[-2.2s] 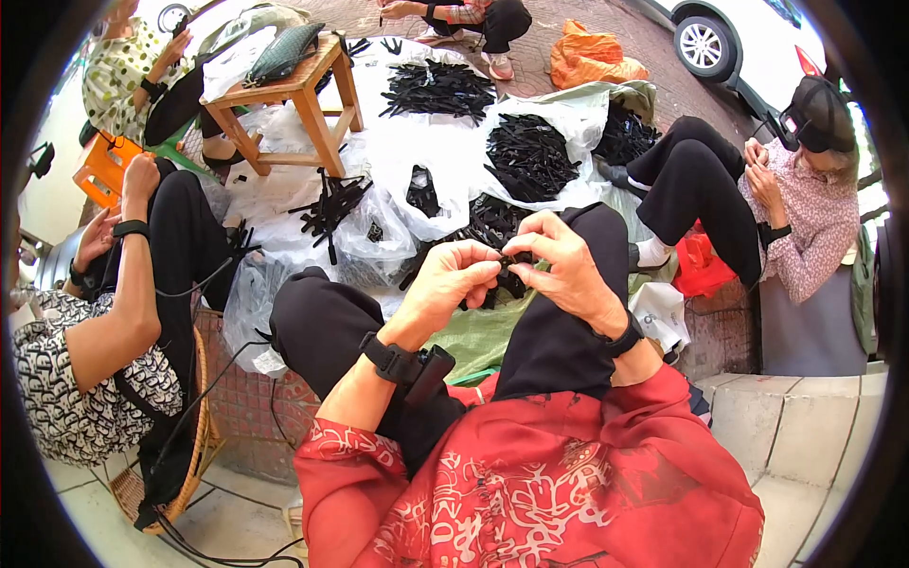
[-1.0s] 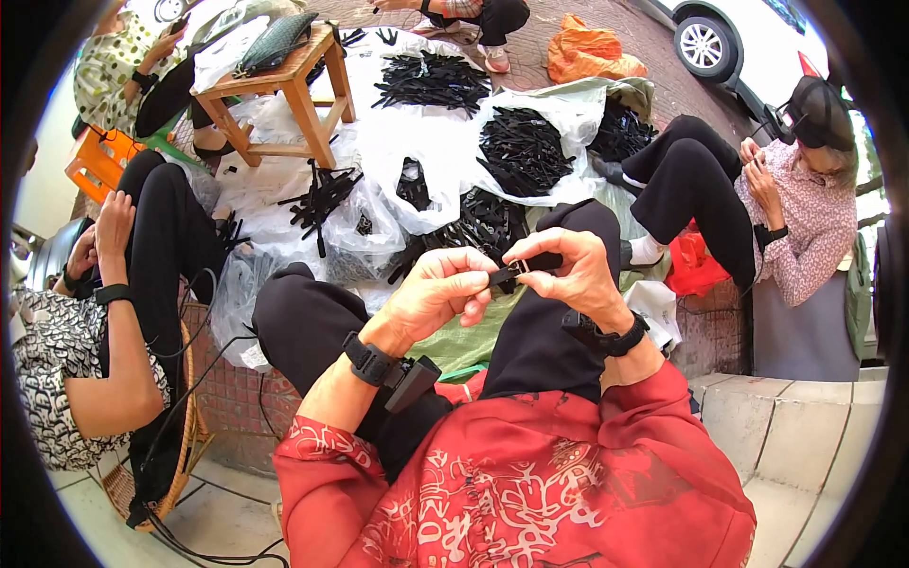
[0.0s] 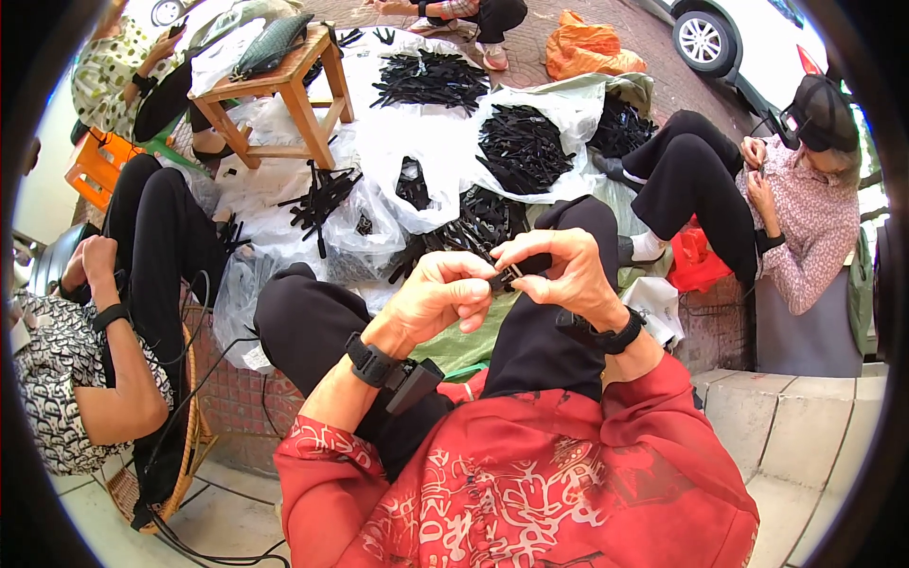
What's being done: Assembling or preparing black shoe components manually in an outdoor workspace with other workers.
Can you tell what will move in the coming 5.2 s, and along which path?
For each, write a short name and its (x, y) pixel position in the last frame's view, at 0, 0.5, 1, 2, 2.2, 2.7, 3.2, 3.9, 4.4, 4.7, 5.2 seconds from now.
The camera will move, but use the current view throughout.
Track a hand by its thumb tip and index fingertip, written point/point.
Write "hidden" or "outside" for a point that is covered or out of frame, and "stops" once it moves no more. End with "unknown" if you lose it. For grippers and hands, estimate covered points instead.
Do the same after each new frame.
black strap with small metal buckle: (517, 271) (514, 272) (507, 279) (504, 283) (512, 282) (508, 283) (503, 283) (497, 290) (496, 278) (501, 281) (508, 276)
right hand: (516, 283)/(506, 260) (523, 281)/(513, 258) (510, 290)/(498, 267) (507, 295)/(510, 278) (512, 294)/(513, 275) (516, 288)/(510, 277) (514, 285)/(510, 277) (507, 290)/(505, 283) (508, 277)/(504, 268) stops

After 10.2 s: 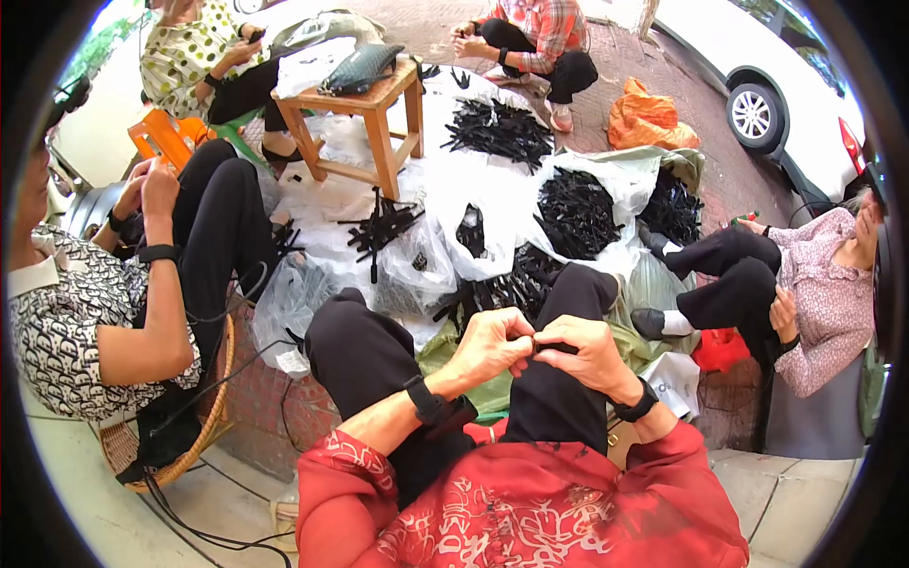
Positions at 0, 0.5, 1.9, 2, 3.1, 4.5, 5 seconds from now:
black strap with small metal buckle: (543, 345) (534, 351) (550, 350) (551, 354) (563, 356) stops
left hand: (533, 340)/(530, 341) (529, 348)/(529, 348) (530, 344)/(547, 338) (532, 347)/(551, 341) (533, 358)/(544, 357) stops
right hand: (545, 354)/(541, 339) (541, 352)/(539, 349) (562, 344)/(559, 336) (565, 348)/(559, 339) (564, 367)/(562, 346) stops

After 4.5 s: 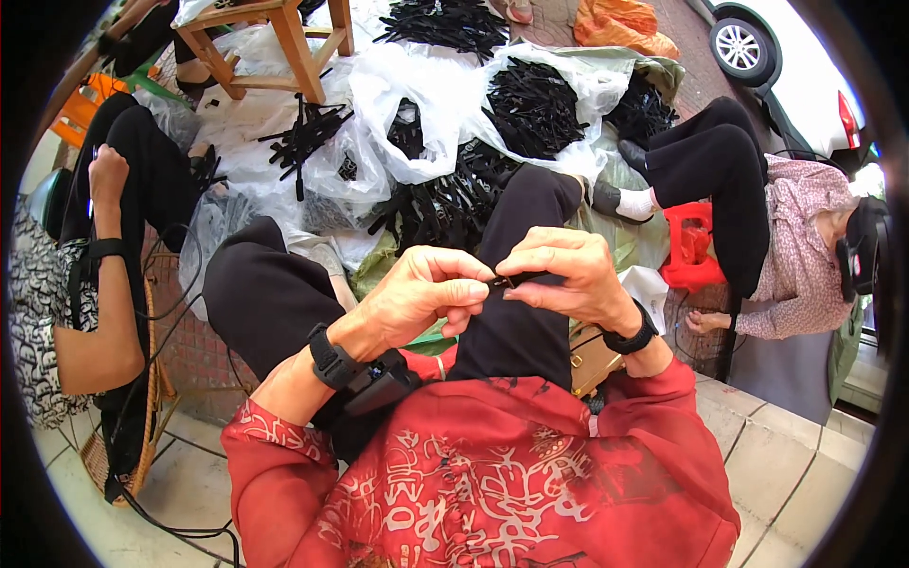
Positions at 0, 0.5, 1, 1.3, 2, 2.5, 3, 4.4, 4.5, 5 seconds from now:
black strap with small metal buckle: (508, 280) (512, 282) (504, 289) (465, 297) (471, 286) (476, 290) (480, 296) (475, 317) (475, 318) (463, 308)
left hand: (481, 287)/(491, 280) (480, 292)/(493, 284) (481, 291)/(485, 279) (459, 295)/(463, 289) (462, 288)/(468, 283) (472, 284)/(475, 283) (474, 288)/(477, 290) (450, 319)/(452, 318) (449, 317)/(451, 317) (446, 306)/(450, 307)
right hand: (516, 294)/(508, 268) (517, 294)/(512, 266) (506, 303)/(504, 277) (477, 313)/(493, 303) (484, 301)/(488, 288) (488, 298)/(488, 283) (489, 308)/(487, 293) (474, 334)/(469, 321) (476, 330)/(471, 318) (468, 322)/(469, 308)

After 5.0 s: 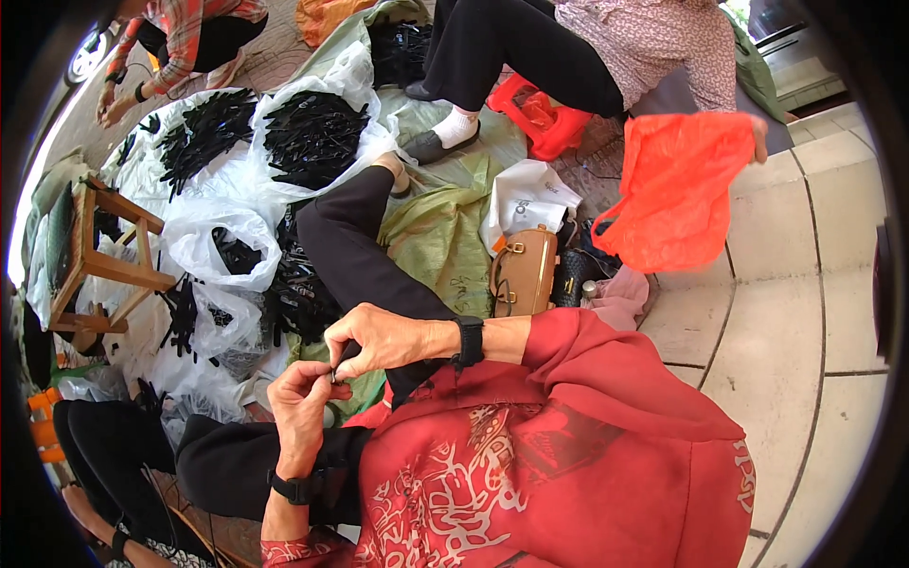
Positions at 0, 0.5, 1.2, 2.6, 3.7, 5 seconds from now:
black strap with small metal buckle: (338, 366) (341, 341) (338, 340) (337, 357) stops
left hand: (328, 374)/(331, 372) (332, 357)/(337, 344) (316, 353)/(325, 341) (329, 375)/(332, 364) (327, 365)/(329, 354) (335, 361)/(335, 354)
right hand: (345, 375)/(342, 362) (342, 351)/(346, 344) (353, 345)/(332, 331) (351, 353)/(322, 348) (347, 352)/(323, 352) (349, 349)/(345, 346)

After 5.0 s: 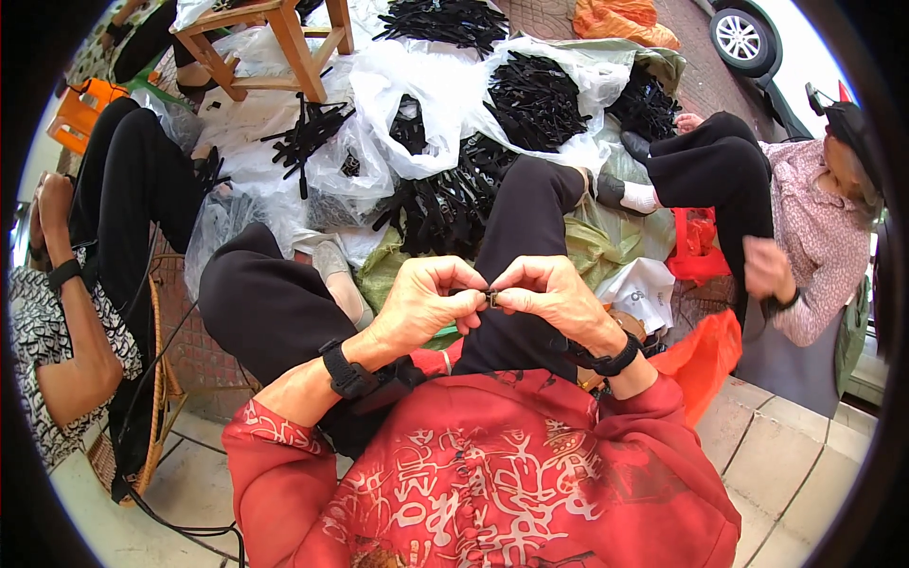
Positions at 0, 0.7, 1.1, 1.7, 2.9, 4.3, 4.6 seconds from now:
black strap with small metal buckle: (490, 298) (482, 296) (485, 301) (477, 312) (480, 310) (479, 321) (473, 322)
left hand: (480, 296)/(482, 290) (475, 295)/(484, 293) (477, 298)/(481, 294) (470, 308)/(478, 306) (474, 307)/(486, 304) (471, 318)/(476, 318) (471, 317)/(474, 318)
right hand: (504, 297)/(496, 291) (489, 296)/(491, 294) (493, 300)/(490, 298) (486, 316)/(490, 310) (489, 309)/(492, 308) (487, 323)/(483, 319) (482, 325)/(482, 318)

